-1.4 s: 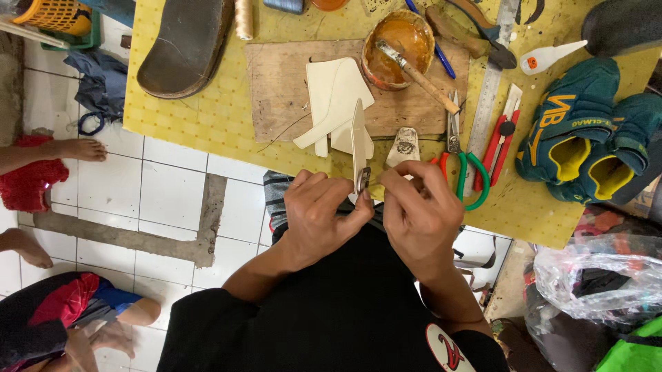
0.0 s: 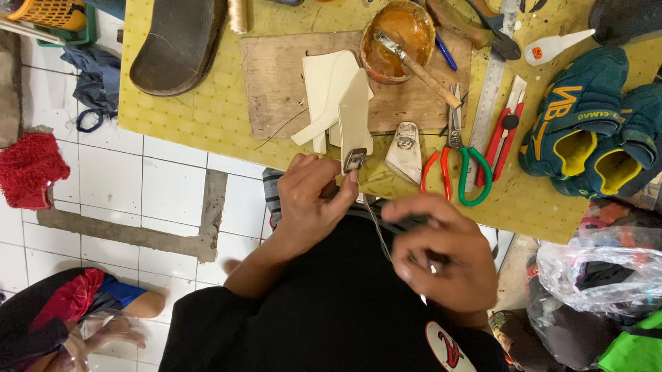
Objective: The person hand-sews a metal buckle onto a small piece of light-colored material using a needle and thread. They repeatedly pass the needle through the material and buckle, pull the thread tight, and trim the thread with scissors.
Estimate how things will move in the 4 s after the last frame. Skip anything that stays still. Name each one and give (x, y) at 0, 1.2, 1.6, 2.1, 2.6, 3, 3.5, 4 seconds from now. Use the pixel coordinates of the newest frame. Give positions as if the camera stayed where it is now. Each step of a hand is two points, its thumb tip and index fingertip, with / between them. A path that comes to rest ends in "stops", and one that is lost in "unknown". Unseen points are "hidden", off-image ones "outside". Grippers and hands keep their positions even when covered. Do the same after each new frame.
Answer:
cream leather piece with metal buckle: (355, 126) (360, 203) (378, 180) (371, 221) stops
needle with light thread: (376, 227) (348, 189) (363, 192) hidden hidden hidden hidden hidden
left hand: (353, 169)/(330, 194) (310, 155)/(327, 167) (376, 197)/(375, 192) (369, 207)/(366, 206) (369, 204)/(368, 202) (371, 203)/(369, 200) stops
right hand: (397, 263)/(397, 262) (395, 209)/(385, 206) (390, 205)/(382, 203) (388, 212)/(380, 213) (387, 209)/(376, 211) (388, 208)/(378, 210) (385, 204)/(376, 205) (385, 203)/(376, 204)

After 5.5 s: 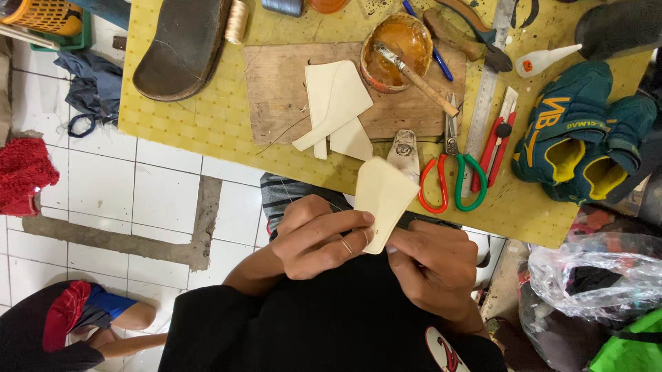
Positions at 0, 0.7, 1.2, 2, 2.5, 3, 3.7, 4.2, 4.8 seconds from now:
cream leather piece with metal buckle: (383, 200) (385, 204) (374, 238) (365, 239) (390, 190) (404, 169) (390, 168) (374, 171) (372, 169)
scissors with red and green handles: (451, 154) (451, 154) (451, 154) (451, 154) (451, 154) (452, 156) (434, 225) (396, 209) (387, 205)
needle with light thread: (343, 240) (346, 236) (362, 214) (352, 203) hidden hidden hidden hidden hidden
left hand: (361, 227)/(368, 231) (368, 228)/(369, 228) (355, 243)/(373, 232) (361, 230)/(358, 225) (383, 198)/(376, 203) (403, 157)/(399, 159) (382, 152)/(384, 158) (373, 152)/(372, 154) (373, 149)/(373, 151)
right hand: (395, 235)/(380, 237) (386, 232)/(379, 239) (402, 241)/(393, 243) (392, 240)/(385, 237) (412, 203)/(404, 204) (450, 192)/(469, 165) (459, 281)/(430, 206) (428, 235)/(374, 203) (403, 238)/(370, 195)

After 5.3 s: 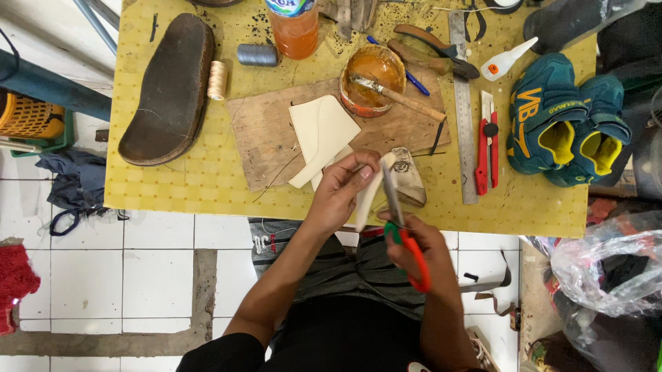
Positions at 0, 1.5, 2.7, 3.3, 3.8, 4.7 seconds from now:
cream leather piece with metal buckle: (369, 192) (382, 197) (390, 209) (390, 205) (390, 194) (388, 191)
scissors with red and green handles: (398, 225) (412, 244) (419, 247) (410, 244) (439, 257) (463, 158)
left hand: (371, 170)/(377, 172) (399, 199)/(377, 180) (394, 196)/(391, 197) (391, 197)/(387, 192) (386, 191)/(385, 181) (382, 182)/(378, 170)
right hand: (390, 250)/(381, 218) (444, 263)/(390, 246) (457, 265)/(398, 252) (448, 268)/(388, 249) (450, 276)/(413, 250) (465, 167)/(476, 149)

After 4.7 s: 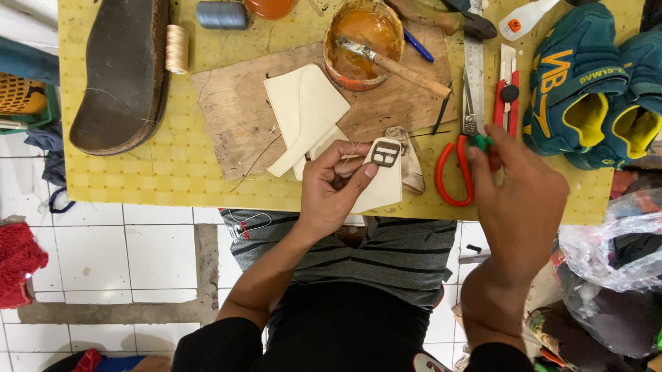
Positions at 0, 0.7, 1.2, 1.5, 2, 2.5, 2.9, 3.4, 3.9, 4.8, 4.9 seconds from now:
needle with light thread: hidden (359, 159) (361, 160) (362, 161) (364, 160) (367, 160) (361, 159) (363, 158) (356, 154) (343, 170) (340, 180)
left hand: (374, 169)/(369, 153) (372, 164)/(378, 159) (373, 166)/(380, 165) (373, 166)/(379, 166) (378, 160)/(386, 158) (381, 171)/(383, 162) (380, 172)/(378, 164) (378, 167)/(379, 161) (375, 167)/(374, 158) (373, 184)/(367, 168) (370, 192)/(361, 176)
right hand: (472, 150)/(487, 128) (403, 156)/(393, 155) (401, 157)/(397, 164) (403, 156)/(398, 164) (402, 162)/(400, 162) (404, 163)/(402, 165) (401, 164)/(398, 163) (401, 159)/(397, 163) (445, 200)/(454, 191) (397, 202)/(395, 188) (392, 202)/(387, 191)

